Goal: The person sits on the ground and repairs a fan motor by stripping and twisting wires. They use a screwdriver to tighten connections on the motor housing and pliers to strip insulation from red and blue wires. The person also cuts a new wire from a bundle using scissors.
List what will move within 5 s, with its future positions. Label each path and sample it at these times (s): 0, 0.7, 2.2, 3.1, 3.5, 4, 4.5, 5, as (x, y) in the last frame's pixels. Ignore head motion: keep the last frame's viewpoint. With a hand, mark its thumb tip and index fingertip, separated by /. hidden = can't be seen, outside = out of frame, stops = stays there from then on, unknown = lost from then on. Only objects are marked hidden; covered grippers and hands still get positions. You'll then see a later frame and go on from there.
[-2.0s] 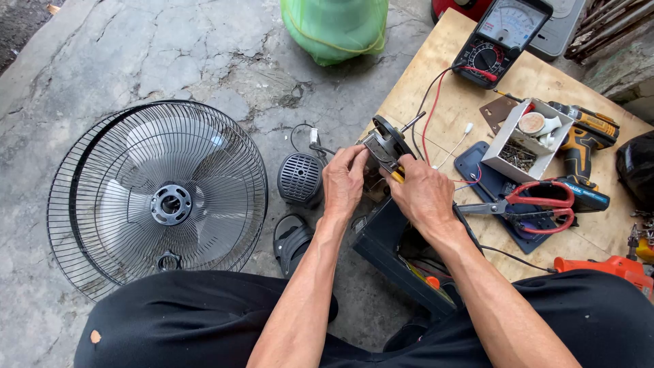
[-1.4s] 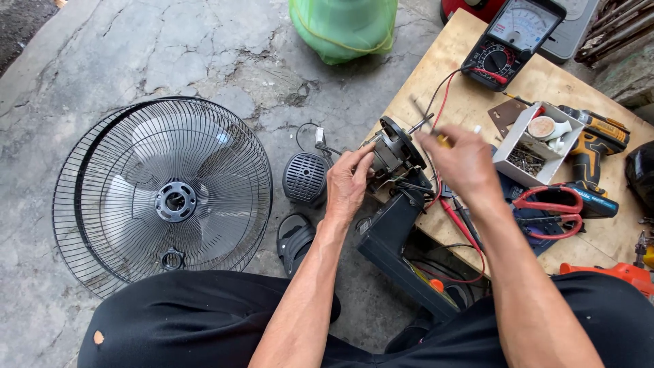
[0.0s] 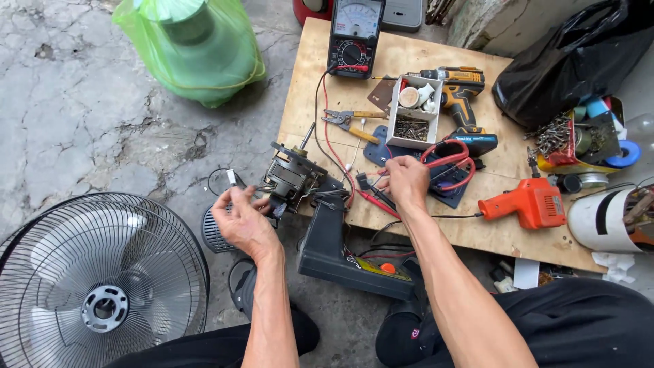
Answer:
black capacitor with red and blue wires: (386, 174) (432, 244) (326, 252) (330, 242) (333, 242) (322, 242) (246, 254) (272, 241)
left hand: (235, 187)/(231, 191) (431, 228)/(428, 217) (320, 257)/(319, 240) (322, 253)/(320, 231) (324, 252)/(324, 230) (319, 249)/(312, 229) (243, 251)/(232, 248) (256, 231)/(268, 231)
right hand: (387, 163)/(385, 163) (455, 236)/(443, 235) (344, 212)/(337, 210) (345, 214)/(343, 214) (349, 217)/(349, 217) (340, 231)/(339, 226) (335, 249)/(337, 238) (313, 209)/(327, 177)

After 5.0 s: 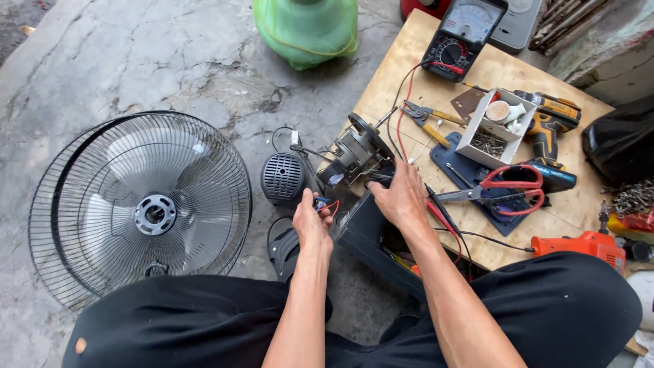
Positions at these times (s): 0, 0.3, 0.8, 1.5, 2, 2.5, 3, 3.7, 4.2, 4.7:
fan motor on dark stand: (358, 150) (359, 150) (353, 156) (446, 191) (532, 246) (514, 216) (514, 205) (501, 205) (488, 201) (499, 206)
black capacitor with red and blue wires: (319, 205) (322, 193) (310, 189) (395, 250) (452, 290) (367, 196) (379, 189) (419, 220) (454, 193) (491, 172)
left hand: (308, 191)/(318, 195) (316, 167)/(324, 185) (301, 176)/(307, 192) (397, 238)/(388, 209) (479, 292)/(474, 254) (390, 192)/(384, 186) (391, 192)/(393, 185) (462, 219)/(453, 212) (503, 190)/(492, 183) (533, 186)/(529, 176)
right hand: (372, 186)/(394, 161) (365, 185)/(392, 162) (359, 191)/(391, 166) (420, 219)/(434, 203) (447, 254)/(458, 235) (447, 240)/(457, 219) (458, 230)/(467, 212) (462, 231)/(470, 214) (466, 225)/(472, 208) (470, 219)/(476, 199)

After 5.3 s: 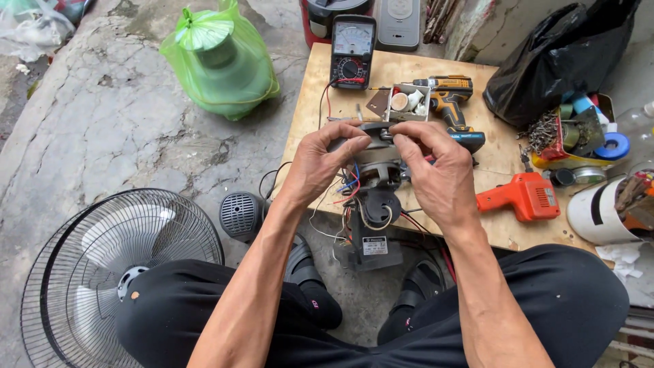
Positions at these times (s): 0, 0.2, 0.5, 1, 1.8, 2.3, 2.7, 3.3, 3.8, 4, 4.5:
fan motor on dark stand: (378, 164) (366, 181) (363, 183) (369, 174) (373, 182) (374, 189) (378, 193) (372, 185) stops
black capacitor with red and blue wires: (338, 146) (334, 152) (330, 153) (336, 158) (359, 161) (351, 164) (344, 166) (332, 170) (362, 236) stops
left hand: (367, 140)/(366, 134) (363, 144)/(364, 142) (360, 144)/(364, 145) (343, 131)/(353, 120) (381, 146)/(382, 130) (378, 151)/(386, 141) (381, 166)/(384, 156) (333, 164)/(345, 137) (368, 254)/(365, 220) (366, 252)/(363, 215) (358, 249)/(364, 226)
right hand: (398, 137)/(393, 130) (361, 156)/(363, 143) (361, 153)/(364, 145) (450, 178)/(450, 179) (380, 244)/(390, 217) (393, 254)/(393, 229) (389, 271)/(391, 239) (395, 256)/(394, 247) (424, 258)/(426, 256) (430, 271)/(434, 257) (412, 256)/(411, 249)

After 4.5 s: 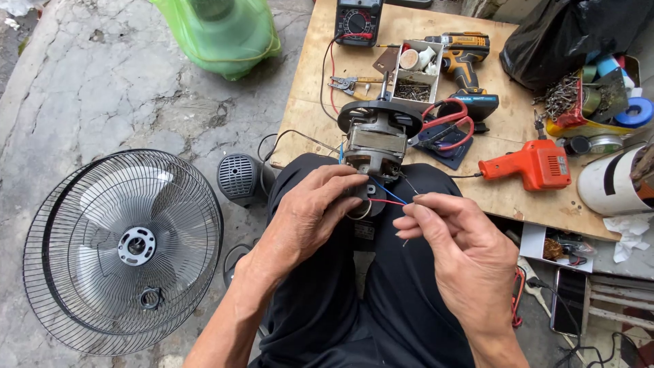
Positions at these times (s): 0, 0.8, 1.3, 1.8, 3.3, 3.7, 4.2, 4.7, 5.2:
left hand: (358, 202)/(365, 179) (355, 204)/(369, 176) (353, 207)/(363, 174) (352, 207)/(361, 168) (354, 205)/(360, 166) (354, 204)/(363, 168) (358, 203)/(367, 164) (366, 205)/(370, 166) (373, 204)/(373, 165)
right hand: (415, 208)/(415, 202) (384, 200)/(380, 194) (378, 198)/(374, 189) (373, 193)/(372, 190) (375, 195)/(372, 189) (374, 200)/(372, 188) (378, 195)/(378, 190) (380, 196)/(380, 192) (399, 196)/(396, 178)

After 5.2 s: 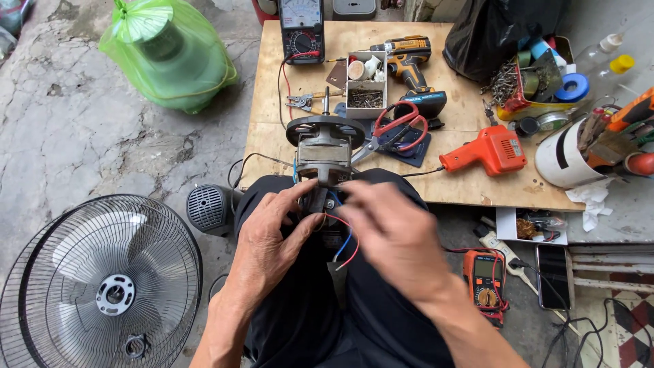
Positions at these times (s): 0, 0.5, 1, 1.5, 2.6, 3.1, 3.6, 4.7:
black capacitor with red and blue wires: (319, 200) (316, 202) (308, 208) (308, 207) (307, 208) (307, 207) (306, 208) (303, 215)
purple-handled screwdriver: (403, 145) (404, 149) (405, 150) (424, 136) (370, 182) (365, 177) (319, 198) (295, 217)
left hand: (323, 217)/(315, 180) (320, 218)/(312, 181) (312, 220)/(308, 193) (311, 223)/(306, 194) (312, 220)/(308, 193) (312, 218)/(308, 191) (312, 219)/(308, 193) (310, 224)/(310, 195)
right hand: (344, 206)/(337, 189) (399, 163)/(406, 141) (401, 158)/(407, 139) (430, 145)/(423, 119) (394, 172)/(398, 131) (390, 168)/(391, 128) (337, 190)/(314, 159) (289, 236)/(252, 170)

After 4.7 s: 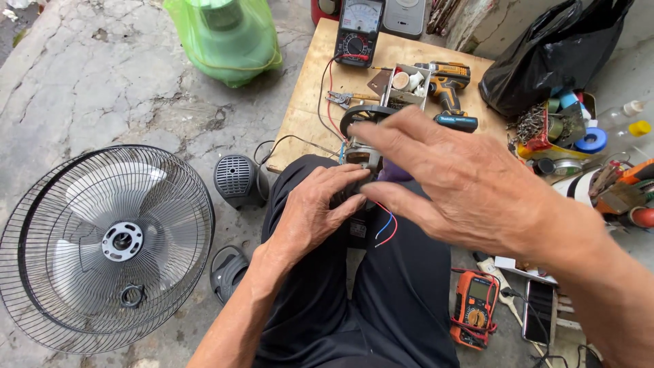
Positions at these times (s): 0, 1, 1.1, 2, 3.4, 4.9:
purple-handled screwdriver: (394, 172) (402, 169) (406, 171) (399, 174) (404, 169) (406, 164)
left hand: (363, 199)/(368, 173) (365, 201)/(369, 173) (364, 202)/(369, 174) (364, 201)/(368, 172) (363, 201)/(367, 172) (358, 206)/(349, 186)
right hand: (373, 192)/(355, 128) (368, 169)/(376, 131) (364, 177)/(383, 149) (391, 181)/(362, 147) (377, 162)/(389, 143) (396, 182)/(403, 142)

